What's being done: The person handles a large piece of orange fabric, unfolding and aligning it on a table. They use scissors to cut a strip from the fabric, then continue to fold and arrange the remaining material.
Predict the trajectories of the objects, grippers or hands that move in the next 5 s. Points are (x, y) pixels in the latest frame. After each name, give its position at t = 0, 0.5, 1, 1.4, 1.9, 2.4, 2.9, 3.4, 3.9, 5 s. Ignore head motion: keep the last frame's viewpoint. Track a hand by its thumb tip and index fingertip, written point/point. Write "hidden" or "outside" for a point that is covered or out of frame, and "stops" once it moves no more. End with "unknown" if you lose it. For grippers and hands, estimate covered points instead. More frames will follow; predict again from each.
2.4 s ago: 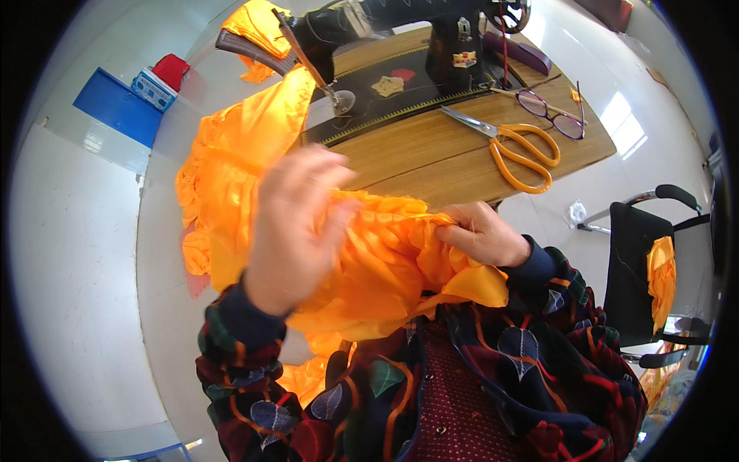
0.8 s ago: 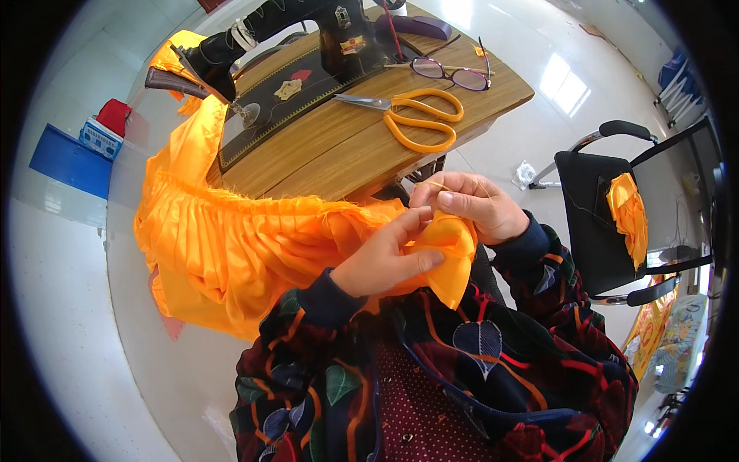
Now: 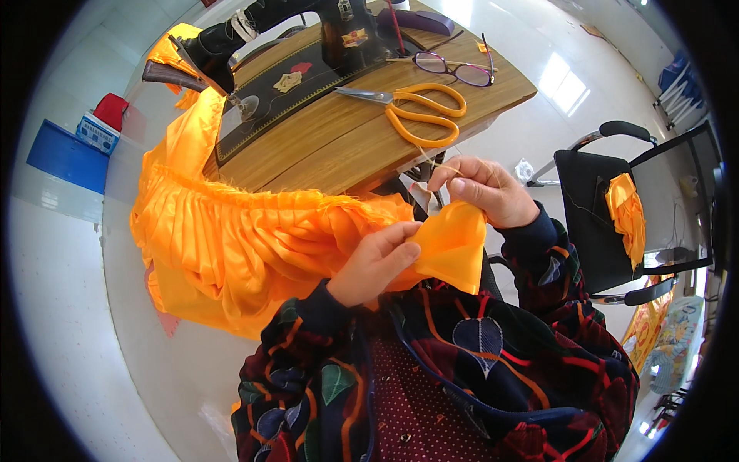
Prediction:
long orange satin strip: (450, 245) (439, 263) (482, 220) (446, 227) (445, 132) (293, 159) (311, 156) (258, 284) (286, 445) (295, 172)
left hand: (420, 250)/(431, 231) (414, 268)/(412, 276) (423, 318)/(416, 315) (293, 361)/(290, 354) (267, 291)/(283, 175) (64, 117)/(120, 52) (74, 80)/(115, 28) (33, 295)/(33, 265) (46, 347)/(36, 316) (167, 169)/(162, 189)
right hand: (454, 183)/(434, 190) (452, 235)/(444, 226) (511, 167)/(511, 149) (581, 99)/(572, 79) outside (373, 312)/(351, 205) (340, 300)/(324, 278) (445, 225)/(438, 242) (507, 364)/(496, 343) (476, 182)/(474, 173)

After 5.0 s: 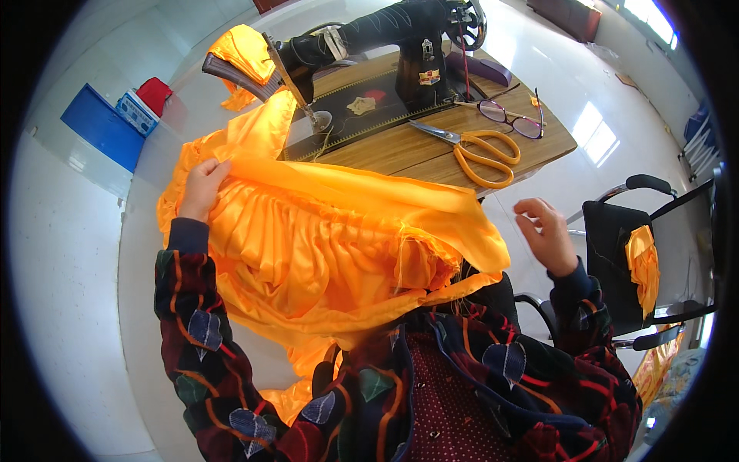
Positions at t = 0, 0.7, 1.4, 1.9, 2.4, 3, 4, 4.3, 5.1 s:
large pleated orange satin fabric: (306, 248) (310, 247) (319, 292) (301, 286) (313, 283) (381, 285) (388, 288) (302, 272) (293, 276)
long orange satin strip: (358, 191) (347, 222) stops
left hand: (228, 161)/(219, 179) (221, 185)/(221, 180) (225, 276)/(224, 266) (221, 263)/(218, 241) (434, 283)/(428, 253) (403, 246)/(412, 255) (406, 256)/(407, 258) (402, 298)/(402, 294) (387, 282)/(386, 274)
right hand: (519, 222)/(518, 214) (415, 252)/(416, 235) (454, 286)/(449, 275) (459, 273)/(459, 266) (449, 281)/(444, 270) (451, 262)/(439, 253) (448, 276)/(452, 260) (452, 291)/(446, 282) (400, 268)/(399, 259)

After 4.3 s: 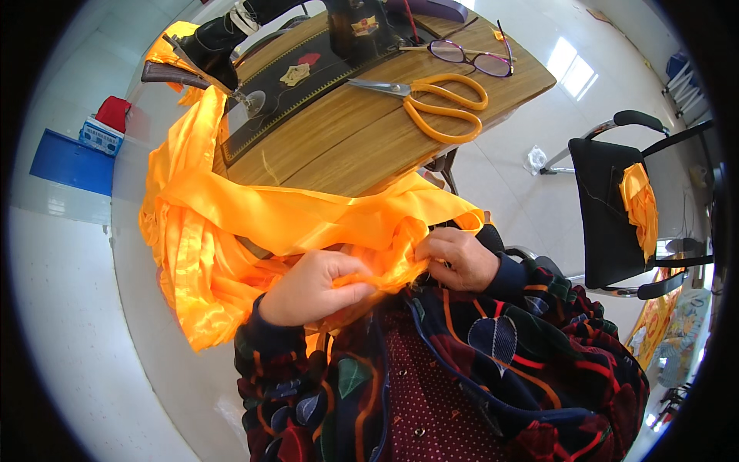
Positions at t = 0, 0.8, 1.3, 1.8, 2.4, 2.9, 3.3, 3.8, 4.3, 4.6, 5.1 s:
large pleated orange satin fabric: (260, 277) (249, 285) (325, 271) (283, 265) (178, 274) (169, 209) (289, 228) (293, 233) (246, 236) (240, 242) (244, 237)
left hand: (369, 287)/(370, 281) (350, 271)/(348, 262) (313, 227)/(304, 241) (168, 173)/(224, 173) unknown
right hand: (430, 264)/(422, 255) (368, 248)/(365, 238) (400, 246)/(397, 236) (341, 252)/(341, 230) (335, 227)/(317, 216) outside (374, 51)/(348, 2) (374, 110)/(356, 106) (366, 154)/(346, 129) (400, 158)/(376, 147) (430, 166)/(430, 160)

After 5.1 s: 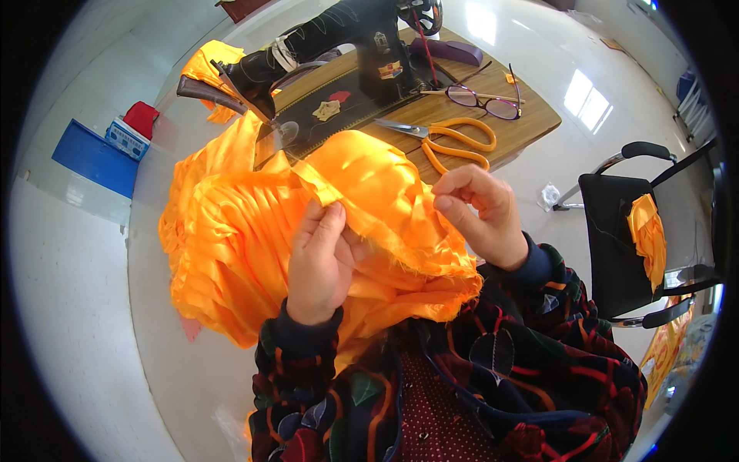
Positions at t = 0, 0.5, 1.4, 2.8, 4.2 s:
large pleated orange satin fabric: (277, 248) (343, 254) (291, 263) (342, 299) (377, 289)
long orange satin strip: (291, 217) (291, 217) (291, 217) (291, 217) (308, 215)
left hand: (328, 208)/(343, 192) (313, 168)/(328, 157) (221, 217)/(201, 207) (282, 319)/(277, 305) (347, 204)/(381, 206)
right hand: (440, 200)/(440, 195) (422, 251)/(423, 226) (456, 243)/(445, 234) (516, 206)/(508, 200) (487, 283)/(476, 274)

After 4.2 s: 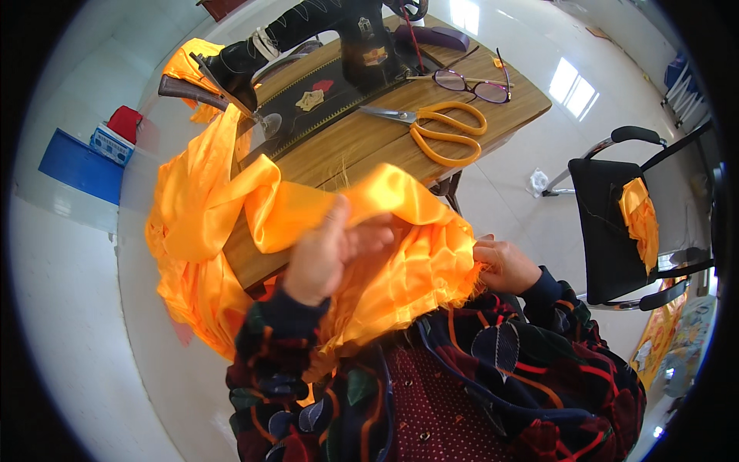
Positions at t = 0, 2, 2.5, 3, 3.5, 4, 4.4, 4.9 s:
large pleated orange satin fabric: (369, 283) (344, 287) (342, 291) (351, 280) (330, 288) (362, 269) (272, 255) (182, 281)
long orange satin strip: (294, 208) (264, 62) (318, 92) (327, 111) stops
left hand: (335, 195)/(371, 196) (131, 36)/(147, 28) (367, 201)/(359, 166) (397, 179)/(392, 150) (411, 294)/(403, 239) (332, 269)/(333, 236) (150, 284)/(167, 222) unknown
right hand: (482, 271)/(471, 263) (465, 292)/(469, 285) (463, 291)/(469, 284) (468, 286)/(461, 278) (452, 267)/(443, 252) (417, 277)/(424, 236) (356, 335)/(333, 303) (317, 285)/(302, 264)

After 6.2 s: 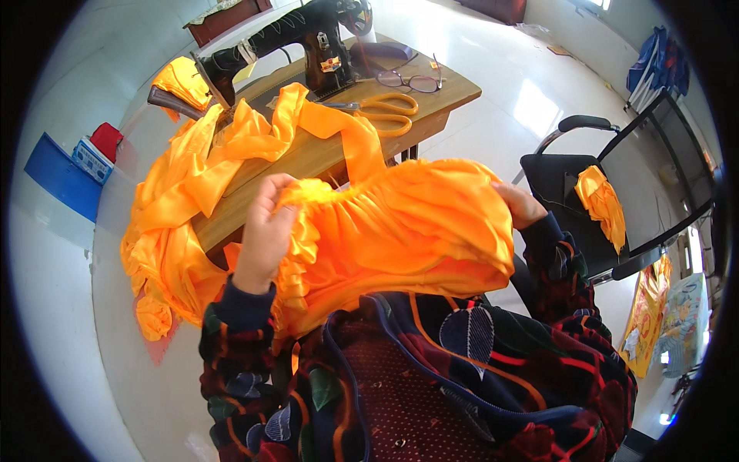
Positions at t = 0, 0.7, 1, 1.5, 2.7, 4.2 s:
large pleated orange satin fabric: (381, 237) (333, 246) (289, 262) (290, 280) (268, 292) (213, 300)
left hand: (294, 205)/(295, 183) (330, 257)/(331, 241) (346, 251)/(352, 242) (371, 247)/(363, 231) (349, 286)/(336, 260) (277, 307)/(268, 304)
right hand: (488, 184)/(467, 190) (420, 234)/(421, 228) (391, 271)/(388, 264) (392, 260)/(382, 254) (394, 241)/(385, 239) (288, 267)/(281, 262)

